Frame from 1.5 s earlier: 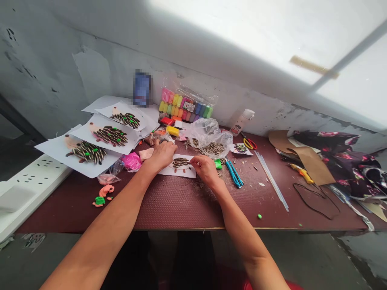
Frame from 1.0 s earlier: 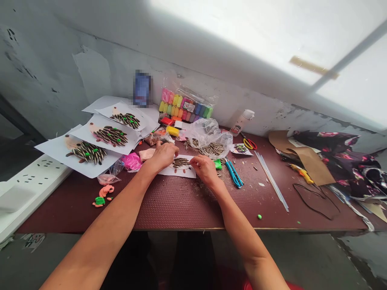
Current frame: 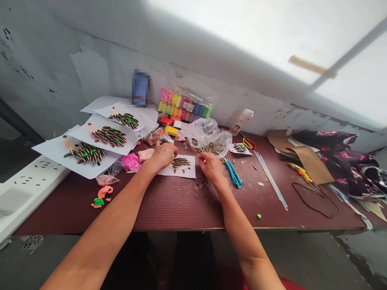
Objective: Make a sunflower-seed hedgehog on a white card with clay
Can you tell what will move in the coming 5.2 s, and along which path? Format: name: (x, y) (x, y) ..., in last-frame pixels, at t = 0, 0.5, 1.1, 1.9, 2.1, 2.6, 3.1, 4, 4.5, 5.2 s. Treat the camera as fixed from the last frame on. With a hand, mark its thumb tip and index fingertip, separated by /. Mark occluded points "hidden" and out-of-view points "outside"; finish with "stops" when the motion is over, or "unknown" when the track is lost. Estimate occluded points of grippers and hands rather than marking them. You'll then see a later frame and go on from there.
striped sunflower seed: hidden hidden hidden hidden (186, 143) (191, 148) (196, 154) (191, 162) stops
right hand: (201, 159)/(197, 160) (203, 155)/(201, 157) (191, 149)/(188, 150) (192, 145)/(190, 146) (187, 144)/(186, 145) (195, 150)/(190, 151) (200, 159)/(194, 155) (193, 164)/(191, 164) (193, 164)/(189, 164) (192, 164)/(188, 166)

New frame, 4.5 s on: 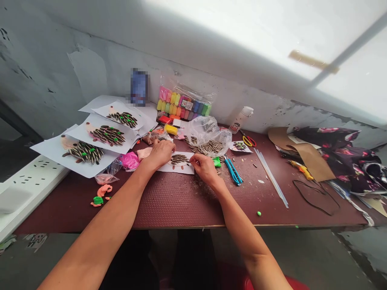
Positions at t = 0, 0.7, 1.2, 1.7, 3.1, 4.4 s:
striped sunflower seed: hidden hidden hidden hidden (199, 154) (189, 166)
right hand: (193, 162)/(188, 163) (192, 162)/(188, 164) (190, 162)/(187, 165) (203, 156)/(200, 157) (201, 154)/(199, 155) (192, 167)/(188, 169)

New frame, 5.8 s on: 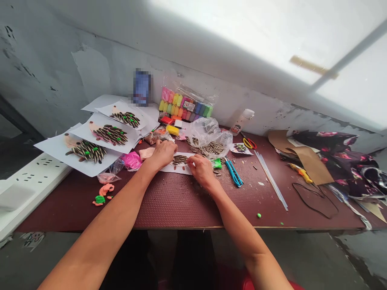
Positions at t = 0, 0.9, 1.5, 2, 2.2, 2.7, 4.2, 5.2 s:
striped sunflower seed: hidden hidden hidden (195, 148) (198, 148) (195, 157) (185, 162) (184, 161)
right hand: (189, 162)/(186, 164) (195, 160)/(192, 161) (200, 155)/(196, 154) (197, 151)/(194, 152) (202, 150)/(198, 149) (201, 160)/(194, 159) (188, 163)/(183, 163) (186, 162)/(184, 164)

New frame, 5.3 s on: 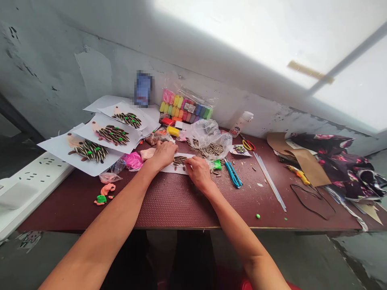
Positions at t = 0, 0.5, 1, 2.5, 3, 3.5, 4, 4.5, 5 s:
striped sunflower seed: hidden hidden hidden hidden (203, 155) (199, 159) (193, 167) (185, 165) (184, 165)
right hand: (186, 163)/(184, 165) (186, 163)/(185, 167) (193, 160)/(190, 162) (203, 159)/(202, 160) (206, 159)/(203, 159) (201, 160)/(197, 159) (198, 167)/(194, 168) (188, 165)/(183, 166) (187, 165)/(183, 166)

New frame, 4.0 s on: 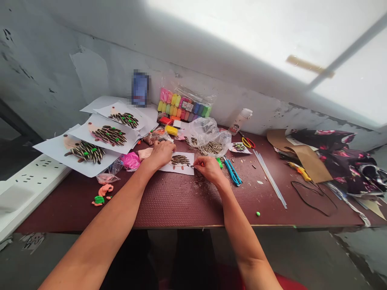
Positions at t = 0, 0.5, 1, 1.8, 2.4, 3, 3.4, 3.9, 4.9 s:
striped sunflower seed: (192, 166) (184, 164) (183, 164) (184, 163) (183, 163) hidden hidden hidden hidden
striped sunflower seed: hidden hidden hidden hidden hidden hidden hidden (193, 147) (194, 158)
right hand: (197, 166)/(193, 167) (186, 164)/(182, 165) (185, 164)/(182, 165) (186, 164)/(182, 165) (184, 163)/(182, 166) (203, 157)/(200, 157) (193, 150)/(190, 149) (193, 147)/(192, 150) (195, 159)/(192, 160)

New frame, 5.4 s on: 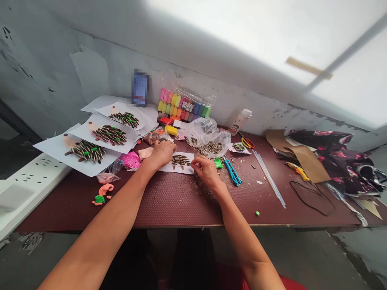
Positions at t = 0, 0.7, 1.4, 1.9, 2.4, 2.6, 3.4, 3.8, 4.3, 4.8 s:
striped sunflower seed: hidden hidden hidden hidden hidden hidden hidden hidden (204, 147) (193, 154)
right hand: (192, 165)/(190, 166) (193, 165)/(188, 167) (191, 164)/(187, 168) (190, 163)/(187, 166) (189, 163)/(186, 166) (194, 161)/(190, 163) (203, 155)/(201, 157) (202, 155)/(203, 155) (206, 148)/(204, 150) (195, 156)/(191, 156)

